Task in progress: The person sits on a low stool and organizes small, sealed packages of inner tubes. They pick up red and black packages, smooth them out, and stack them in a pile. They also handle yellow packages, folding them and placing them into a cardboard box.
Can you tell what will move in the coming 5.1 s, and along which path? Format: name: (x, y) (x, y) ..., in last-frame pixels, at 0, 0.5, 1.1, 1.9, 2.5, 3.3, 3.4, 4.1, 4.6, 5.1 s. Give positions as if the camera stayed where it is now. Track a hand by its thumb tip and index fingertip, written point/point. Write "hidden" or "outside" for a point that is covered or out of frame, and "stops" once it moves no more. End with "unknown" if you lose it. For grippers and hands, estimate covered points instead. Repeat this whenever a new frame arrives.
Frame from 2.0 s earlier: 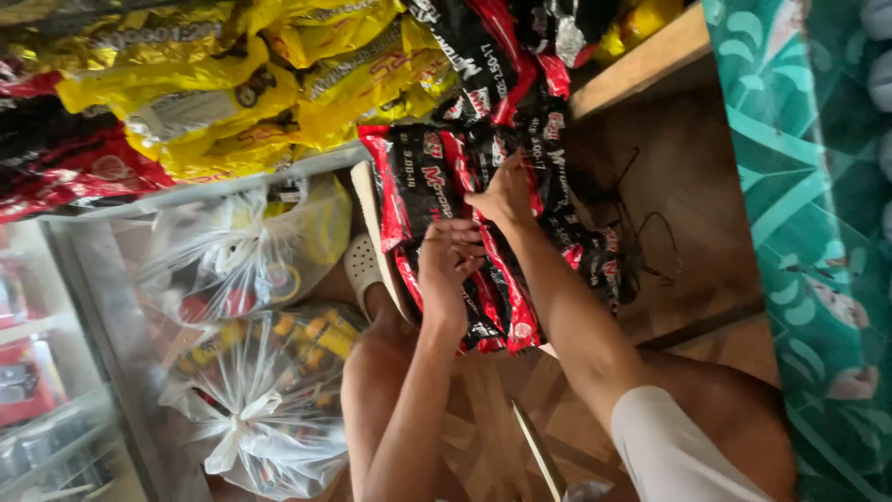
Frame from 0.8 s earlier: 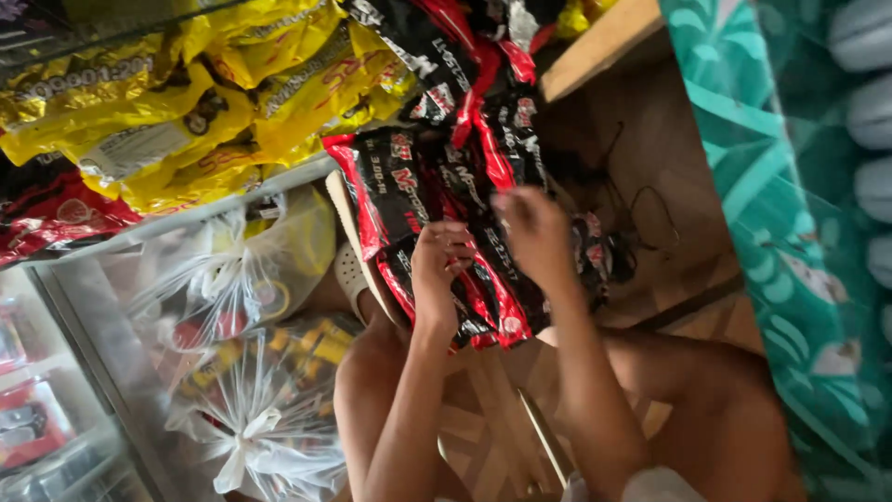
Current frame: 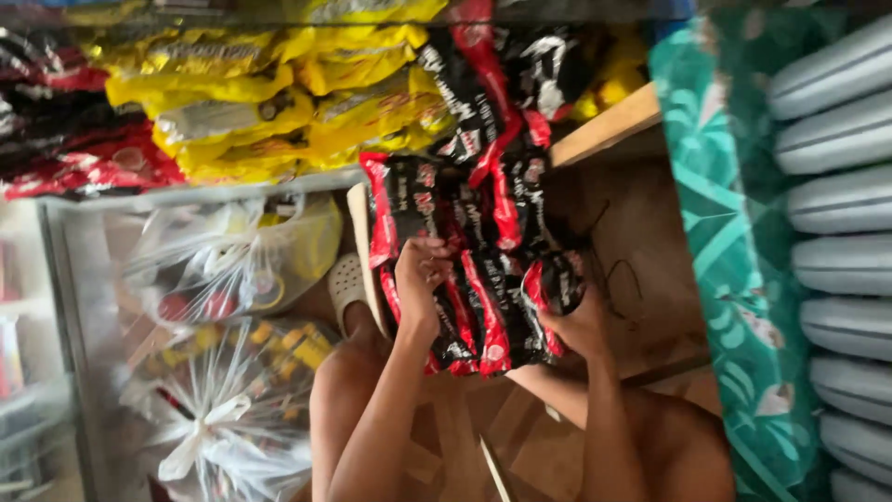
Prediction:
red and black inner tube package: (553, 289) (477, 196) (502, 267) (497, 272) (525, 306) (560, 332) (556, 332) (567, 347) (569, 356) (571, 358)
small dark wiping cloth: hidden (406, 231) (445, 259) (506, 304) (568, 261) (590, 264) (592, 264) (600, 289) (603, 300) (611, 299)
left hand: (421, 249)/(440, 244) (438, 243)/(429, 234) (475, 250)/(478, 240) (436, 261)/(460, 271) (473, 253)/(497, 256) (488, 284)/(497, 286) (489, 282)/(495, 287) (517, 310)/(510, 298) (503, 330)/(504, 314) (509, 334)/(507, 318)
right hand: (524, 315)/(554, 290) (464, 222)/(500, 194) (478, 325)/(486, 270) (505, 328)/(487, 309) (553, 276)/(558, 270) (586, 275)/(581, 247) (582, 271)/(585, 247) (579, 290)/(572, 280) (579, 305)/(567, 297) (578, 314)/(578, 304)

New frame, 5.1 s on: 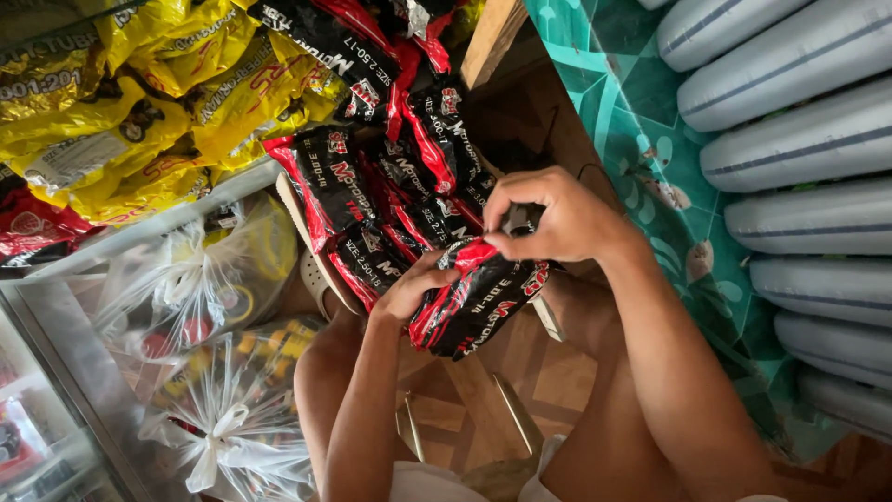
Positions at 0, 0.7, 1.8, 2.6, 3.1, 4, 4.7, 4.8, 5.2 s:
red and black inner tube package: (478, 297) (476, 295) (476, 292) (473, 288) (473, 292) (482, 334) stops
small dark wiping cloth: (521, 219) (526, 221) (519, 229) (520, 219) (525, 223) (533, 244) (514, 219) (515, 217) (519, 229)
left hand: (462, 282)/(464, 266) (466, 277)/(464, 262) (466, 277)/(466, 259) (465, 275)/(458, 260) (466, 279)/(461, 258) (459, 306)/(474, 292) (454, 293)/(472, 297) (451, 301)/(468, 306) (444, 286)/(469, 287)
right hand: (491, 246)/(486, 235) (505, 242)/(502, 233) (488, 239)/(489, 237) (500, 231)/(518, 224) (497, 239)/(494, 233) (505, 283)/(498, 277) (490, 229)/(487, 231) (493, 230)/(487, 230) (492, 258)/(482, 234)

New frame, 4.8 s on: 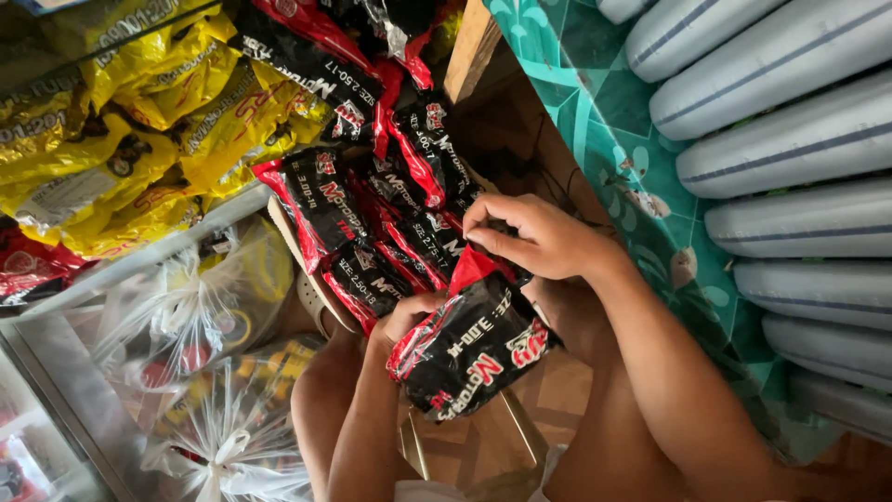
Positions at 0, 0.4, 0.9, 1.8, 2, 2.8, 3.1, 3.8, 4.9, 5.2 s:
red and black inner tube package: (471, 343) (471, 338) (477, 305) (474, 295) (473, 277) (406, 225) (416, 241) (407, 241) (408, 230) (404, 242)
small dark wiping cloth: (499, 226) (503, 238) (517, 203) (440, 217) (472, 190) (397, 267) (416, 188) (415, 169) hidden hidden
left hand: (442, 309)/(460, 312) (435, 294)/(460, 294) (441, 279)/(460, 275) (472, 301)/(466, 253) (454, 285)/(452, 261) (341, 228)/(396, 216) (358, 226)/(406, 218) (345, 228)/(383, 213) (378, 224)/(388, 209) (367, 225)/(379, 218)
right hand: (478, 239)/(472, 240) (477, 268)/(467, 244) (494, 225)/(486, 208) (456, 219)/(440, 213) (483, 184)/(462, 171) (416, 318)/(384, 310) (412, 266)/(385, 212) (392, 283)/(391, 184) (413, 266)/(420, 206) (416, 299)/(405, 232)

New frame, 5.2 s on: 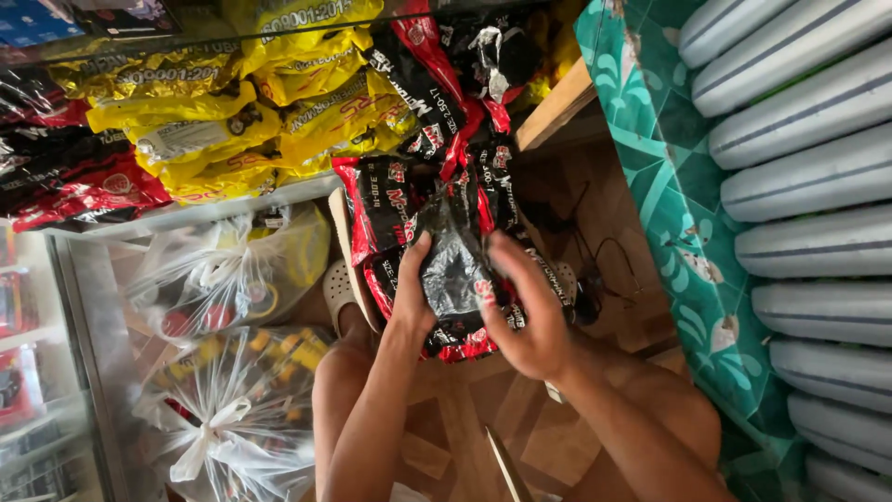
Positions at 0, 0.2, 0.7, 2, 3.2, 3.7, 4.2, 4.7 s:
red and black inner tube package: (456, 262) (457, 264) (475, 279) (462, 229) (507, 260) (486, 250) (458, 257) (477, 269)
small dark wiping cloth: hidden hidden hidden hidden hidden hidden (531, 257) (508, 258)
left hand: (429, 239)/(437, 237) (428, 240)/(437, 238) (467, 254)/(459, 236) (444, 242)/(429, 224) (481, 254)/(481, 237) (418, 239)/(450, 227) (417, 252)/(428, 236) (444, 258)/(484, 274)
right hand: (482, 307)/(490, 247) (488, 323)/(481, 253) (484, 264)/(493, 200) (446, 313)/(455, 253) (472, 245)/(467, 213) (430, 304)/(445, 253) (520, 247)/(519, 228) (476, 260)/(490, 234)

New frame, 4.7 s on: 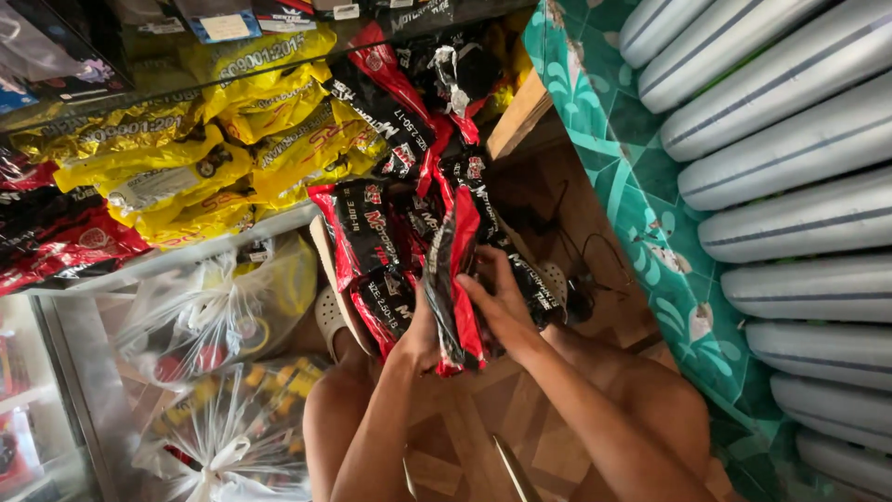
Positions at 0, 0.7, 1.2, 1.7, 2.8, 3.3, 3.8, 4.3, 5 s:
red and black inner tube package: (454, 283) (418, 288) (440, 348) (452, 303) (442, 216) (426, 216) stops
red and black inner tube package: (358, 229) (358, 229) (358, 229) (358, 229) (358, 229) (358, 229) (352, 228) (359, 361) (413, 465)
small dark wiping cloth: (484, 269) (497, 261) hidden hidden hidden hidden hidden hidden (492, 474)
left hand: (424, 274)/(468, 285) (398, 282)/(435, 284) (382, 286)/(414, 286) (435, 317)/(448, 309) (366, 286)/(381, 264) (355, 284)/(370, 267) (407, 405)/(374, 388) (388, 358)/(362, 332) (406, 441)/(411, 412)
right hand: (451, 275)/(465, 247) (462, 278)/(497, 251) (473, 407)/(447, 286) (409, 330)/(442, 288) (413, 231)/(458, 209) (374, 238)/(408, 220) (349, 252)/(390, 223) (385, 387)/(405, 318) outside/(464, 484)

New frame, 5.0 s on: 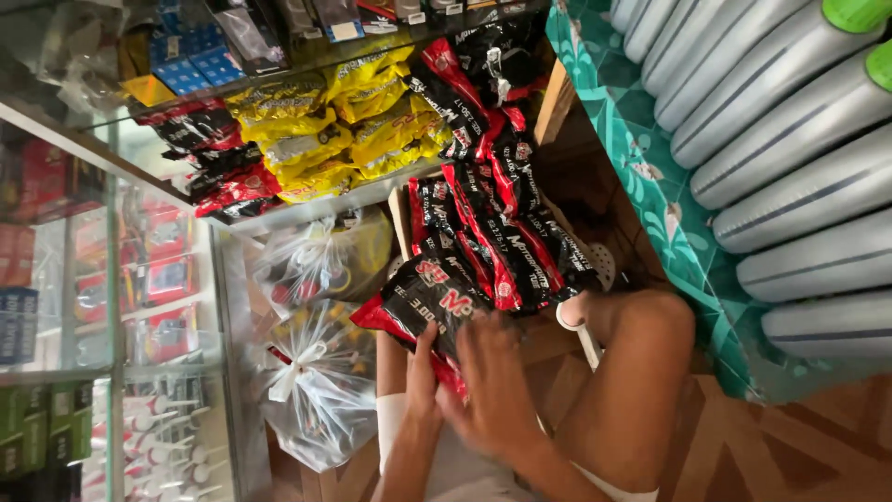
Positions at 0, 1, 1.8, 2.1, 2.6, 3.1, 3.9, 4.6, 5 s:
red and black inner tube package: (429, 318) (469, 361) (479, 379) (484, 398) (494, 371) (442, 309) (468, 362) (474, 364) (538, 325)
small dark wiping cloth: (488, 325) hidden (468, 314) (484, 320) (514, 330) (545, 341) (531, 364) hidden hidden
left hand: (430, 331)/(438, 318) (447, 342)/(468, 328) (452, 351)/(476, 339) (464, 354)/(483, 342) (421, 348)/(455, 381) (427, 315)/(444, 303) (466, 373)/(468, 346) (454, 370)/(459, 350) (558, 392)/(485, 315)
right hand: (441, 389)/(464, 326) (463, 330)/(505, 269) (480, 326)/(471, 296) (486, 323)/(480, 298) (461, 413)/(429, 363) (548, 368)/(556, 343) (512, 366)/(507, 337) (547, 361)/(518, 340) (531, 379)/(551, 333)

